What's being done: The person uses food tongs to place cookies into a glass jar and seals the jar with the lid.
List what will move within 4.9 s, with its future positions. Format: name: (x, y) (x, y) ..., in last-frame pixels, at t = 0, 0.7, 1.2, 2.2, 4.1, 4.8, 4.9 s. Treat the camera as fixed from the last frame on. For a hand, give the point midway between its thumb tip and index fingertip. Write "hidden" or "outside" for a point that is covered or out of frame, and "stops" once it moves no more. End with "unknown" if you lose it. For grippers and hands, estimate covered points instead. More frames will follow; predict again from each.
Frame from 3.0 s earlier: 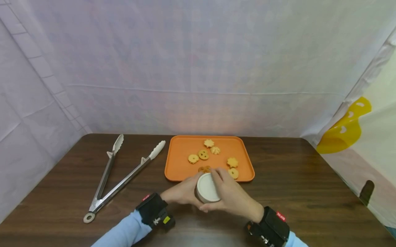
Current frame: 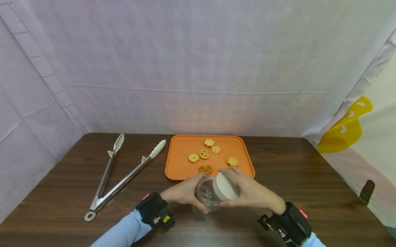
clear glass jar: (209, 194) (211, 194) (211, 194) (214, 193) (216, 195) stops
white round lid: (226, 187) (251, 197) (253, 197) (260, 194) stops
metal tongs with white tips: (116, 178) (116, 178) (116, 178) (116, 178) (117, 177) (121, 169) (122, 168)
left hand: (208, 194) (208, 195) (208, 195) (212, 195) (125, 171) (120, 166) unknown
right hand: (217, 185) (242, 196) (246, 197) (224, 187) (212, 192) stops

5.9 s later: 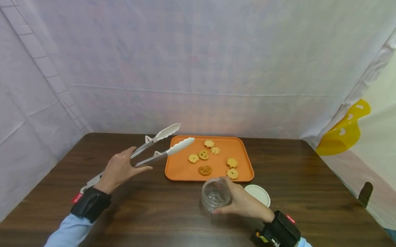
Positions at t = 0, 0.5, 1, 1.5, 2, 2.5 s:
metal tongs with white tips: (137, 159) (146, 167) stops
left hand: (143, 159) (151, 166) (153, 167) (154, 169) (155, 168) (153, 166)

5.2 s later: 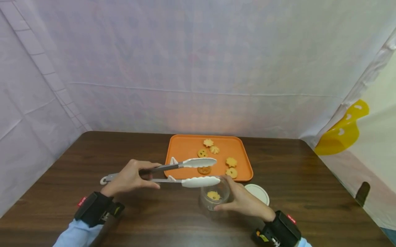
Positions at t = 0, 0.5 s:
metal tongs with white tips: (158, 174) (153, 164)
left hand: (160, 176) (158, 164)

